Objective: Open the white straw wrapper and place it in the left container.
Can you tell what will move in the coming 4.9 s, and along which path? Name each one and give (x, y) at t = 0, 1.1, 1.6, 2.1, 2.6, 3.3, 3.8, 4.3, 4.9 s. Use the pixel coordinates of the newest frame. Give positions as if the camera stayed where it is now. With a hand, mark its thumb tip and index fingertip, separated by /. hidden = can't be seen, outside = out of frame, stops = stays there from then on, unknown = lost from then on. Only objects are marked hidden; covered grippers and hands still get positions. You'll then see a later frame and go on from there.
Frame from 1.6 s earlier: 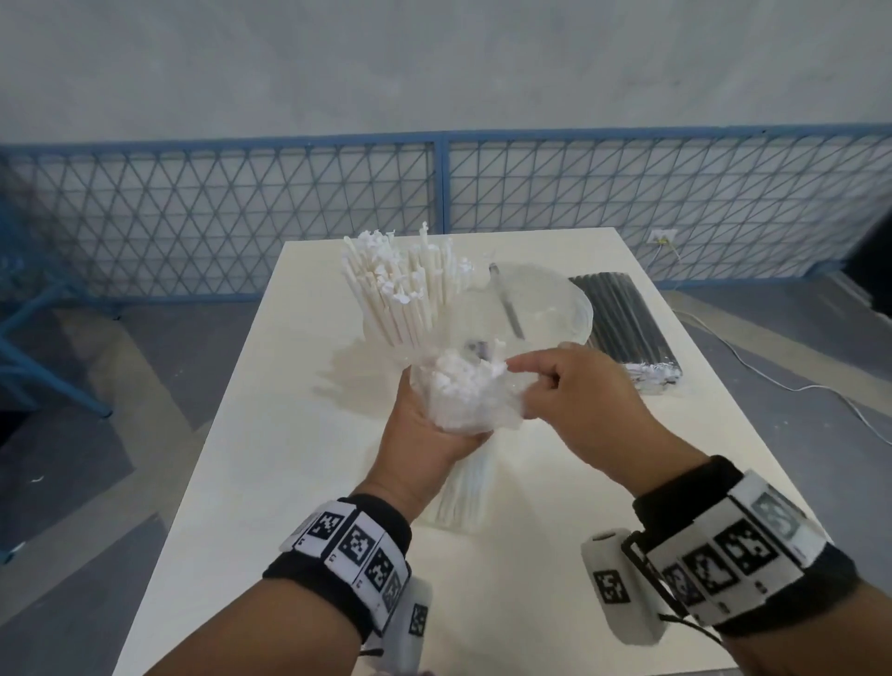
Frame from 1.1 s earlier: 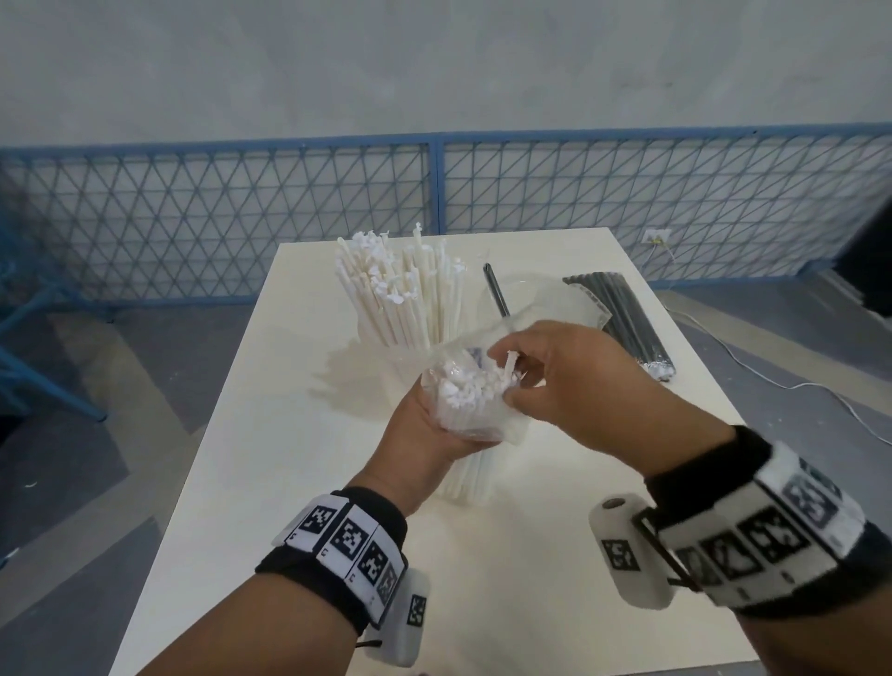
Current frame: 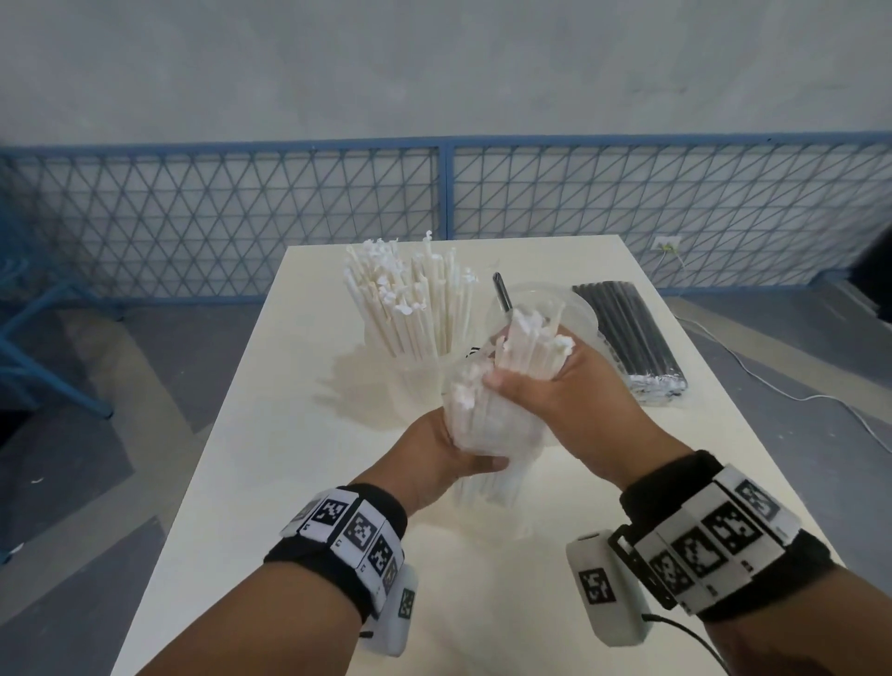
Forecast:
clear plastic straw bag: (491, 443) (469, 514) stops
bunch of white straws: (519, 383) (506, 190) (452, 267) (427, 303) (426, 305) hidden hidden hidden hidden
left hand: (510, 461)/(505, 424) (420, 346)/(347, 325) (409, 346)/(417, 296) (417, 339)/(397, 276) (460, 347)/(348, 278) (444, 346)/(347, 267) (441, 339)/(360, 258) (446, 338)/(388, 265) (446, 337)/(375, 274)
right hand: (490, 374)/(495, 354) (494, 117)/(513, 90) (427, 228)/(443, 212) (374, 206)/(365, 169) (361, 221)/(354, 193) (447, 206)/(435, 229) (403, 270)/(390, 251) (358, 271)/(366, 251) (396, 208)/(403, 222)

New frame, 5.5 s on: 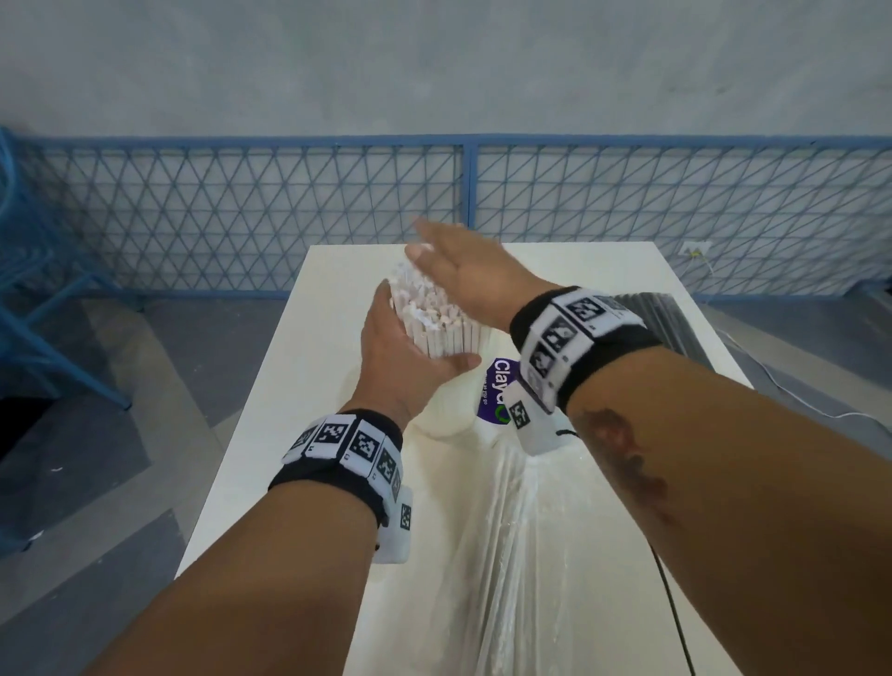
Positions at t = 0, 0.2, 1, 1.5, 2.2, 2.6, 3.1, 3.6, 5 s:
clear plastic straw bag: (510, 560) (510, 560) (514, 498) (517, 459) (516, 473) (536, 475) (534, 463) (530, 561) (481, 535)
bunch of white straws: (505, 569) (505, 569) (504, 507) (515, 465) (513, 465) (549, 462) (567, 384) (692, 132) (559, 194)
left hand: (483, 350)/(396, 284) (450, 389)/(370, 383) (473, 465)/(463, 448) (500, 447)/(500, 396) (492, 437)/(498, 407) (494, 407)/(498, 421) (565, 448)/(554, 432) (519, 549)/(490, 526) (514, 337)/(461, 260)
right hand: (411, 244)/(415, 218) (530, 279)/(525, 308) (579, 399)/(561, 391) (523, 442)/(516, 387) (485, 426)/(500, 396) (541, 349)/(550, 342) (525, 345)/(530, 335) (676, 8)/(673, 39) (547, 132)/(558, 141)

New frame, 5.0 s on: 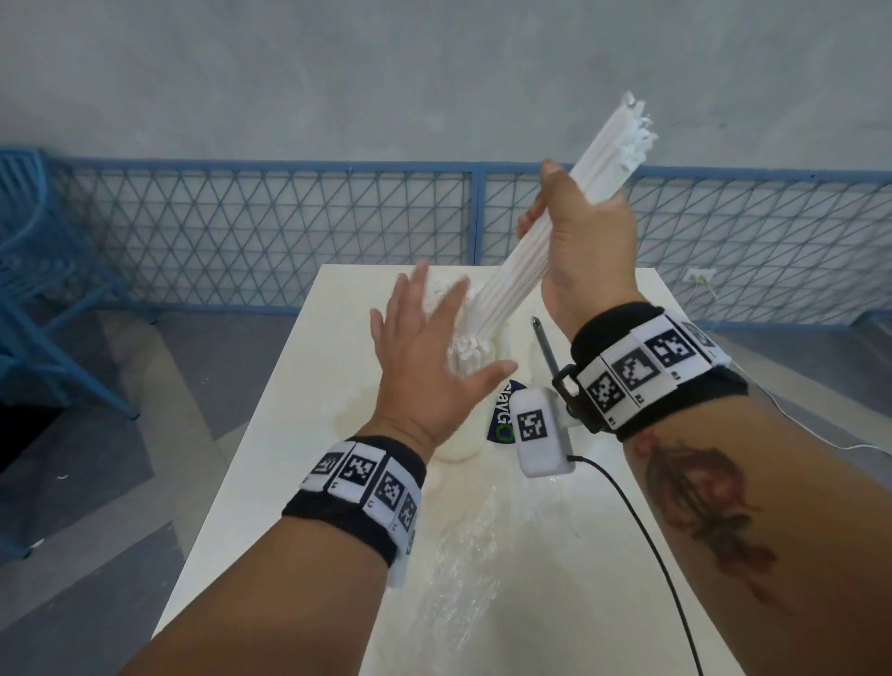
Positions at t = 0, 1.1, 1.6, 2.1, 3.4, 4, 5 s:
clear plastic straw bag: (467, 565) (467, 565) (467, 565) (467, 565) (467, 565) (467, 565) (503, 561)
bunch of white straws: (555, 226) (594, 249) (534, 233) (470, 309) hidden hidden hidden
left hand: (512, 357)/(463, 283) (480, 349)/(462, 359) (489, 347)/(461, 338) (506, 355)/(399, 277) (508, 349)/(404, 272) (506, 354)/(397, 287) (504, 472)/(493, 477)
right hand: (544, 169)/(555, 177) (624, 202)/(612, 210) (524, 184)/(533, 190) (420, 184)/(445, 76) (419, 291)/(432, 262) (401, 294)/(405, 263) (533, 474)/(570, 521)

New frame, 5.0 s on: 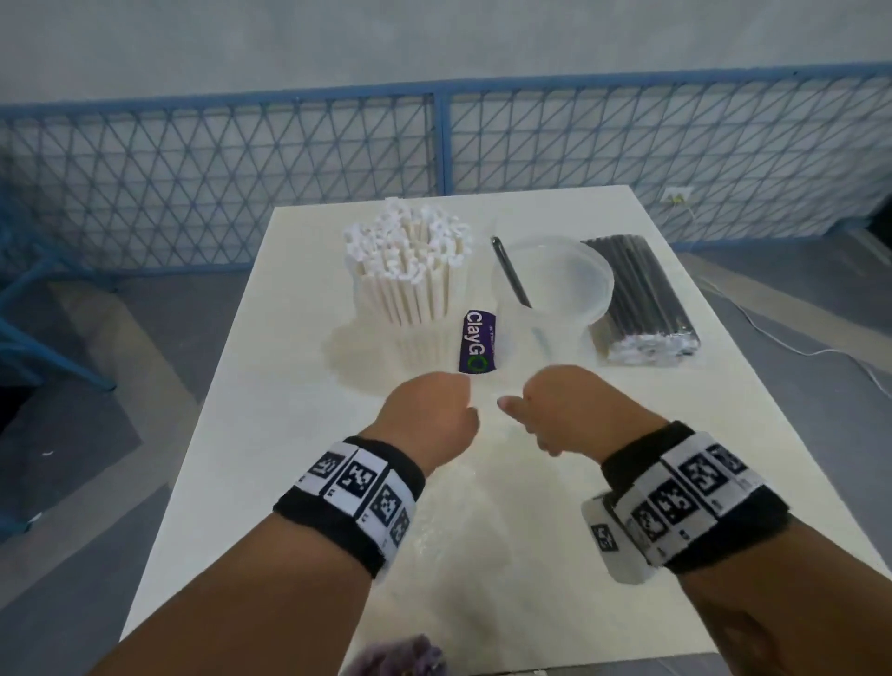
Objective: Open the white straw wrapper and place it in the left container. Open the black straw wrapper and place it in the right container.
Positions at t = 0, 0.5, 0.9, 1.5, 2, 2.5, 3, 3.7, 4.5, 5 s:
clear plastic straw bag: (474, 481) (479, 475) (503, 471) (479, 472) (475, 467) (484, 450) (486, 443) (433, 499) (444, 483) (657, 418)
left hand: (473, 398)/(462, 404) (493, 491)/(464, 412) (464, 491)/(461, 427) (442, 446)/(439, 430) (445, 396)/(468, 445) (456, 451)/(452, 432) (471, 472)/(446, 393) (445, 451)/(441, 431) (440, 433)/(449, 443) (492, 409)/(488, 394)
right hand: (500, 396)/(539, 437) (509, 413)/(517, 421) (601, 380)/(596, 398) (511, 458)/(484, 426) (507, 453)/(490, 449) (527, 390)/(508, 382) (508, 422)/(516, 418) (479, 528)/(479, 518) (446, 483)/(445, 423) (616, 428)/(672, 419)

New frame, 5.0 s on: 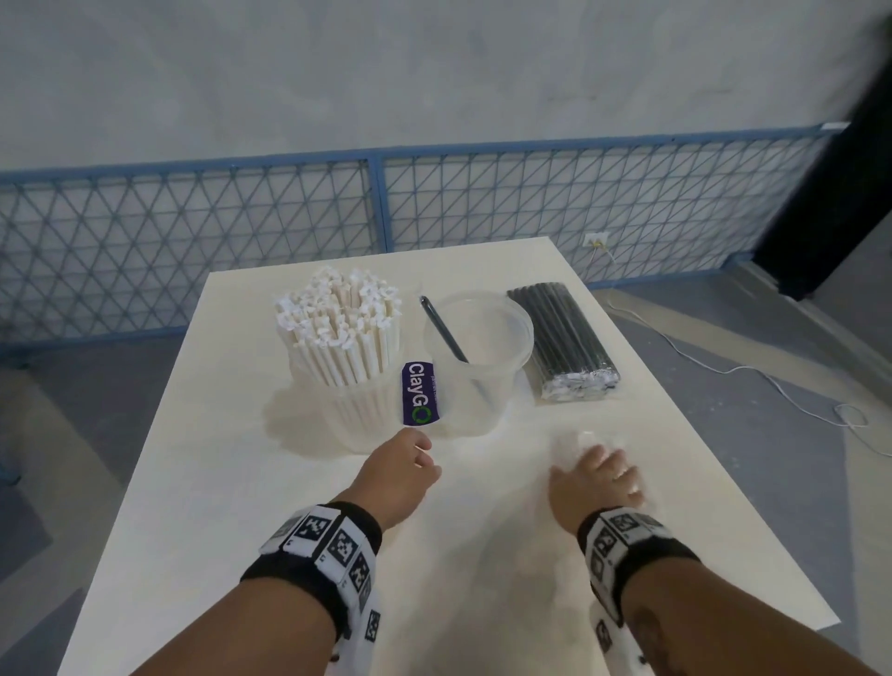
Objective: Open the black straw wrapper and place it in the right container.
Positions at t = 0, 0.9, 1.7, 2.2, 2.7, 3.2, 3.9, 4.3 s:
clear plastic straw bag: (592, 450) hidden hidden (608, 480) stops
plastic pack of black straws: (564, 339) (558, 327) (447, 293) (410, 521) (409, 536) (419, 554) (457, 519) (459, 519)
left hand: (435, 460)/(431, 446) (486, 433)/(475, 352) (422, 385)/(451, 399) (321, 439)/(378, 481) (333, 457)/(358, 493) (383, 453)/(398, 474) (333, 521)/(338, 489) (300, 517)/(312, 508)
right hand: (556, 465)/(605, 450) (536, 377)/(576, 327) (491, 452)/(479, 333) (498, 572)/(469, 469) (416, 587)/(423, 456) (388, 542)/(394, 484) (410, 587)/(400, 525) (397, 595)/(406, 496)

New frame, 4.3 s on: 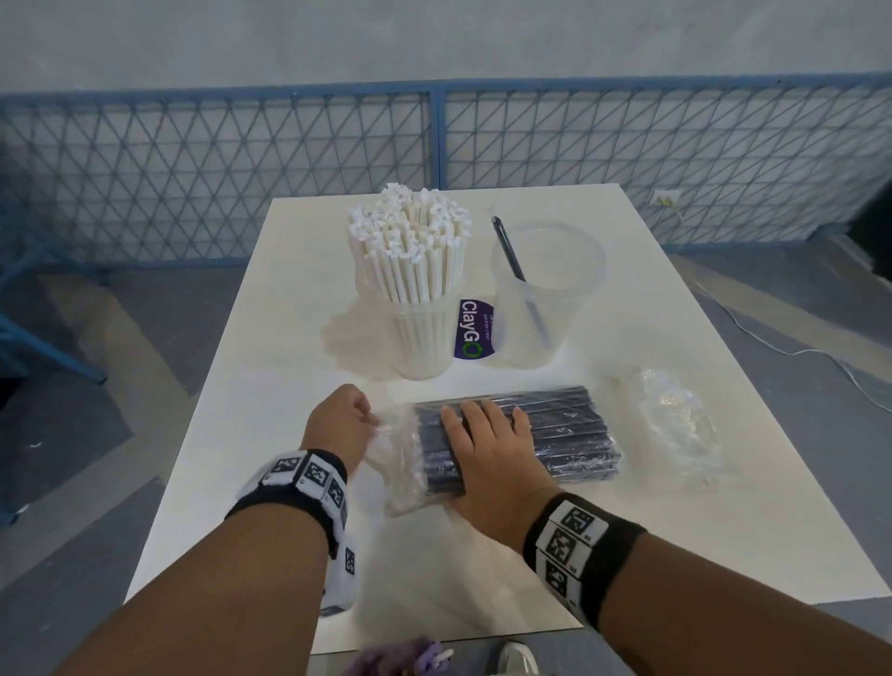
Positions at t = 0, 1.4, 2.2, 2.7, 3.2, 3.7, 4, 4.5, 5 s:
plastic pack of black straws: (507, 443) (475, 361) (481, 386) (501, 399) (506, 379) (495, 393) (491, 390) (480, 389) (467, 378)
bunch of black straws: hidden hidden hidden hidden hidden (513, 273) (506, 250) (553, 98) outside
left hand: (355, 427)/(366, 420) (504, 372)/(425, 290) (508, 405)/(446, 317) (518, 424)/(463, 335) (509, 414)/(459, 342) (498, 419)/(454, 356) (508, 407)/(462, 345) (492, 403)/(446, 350) (478, 389)/(440, 347)
right hand: (441, 504)/(455, 419) (491, 308)/(538, 235) (465, 375)/(453, 314) (494, 347)/(480, 336) (519, 320)/(509, 314) (498, 278)/(480, 198) (453, 318)/(499, 235) (481, 120)/(504, 119) outside

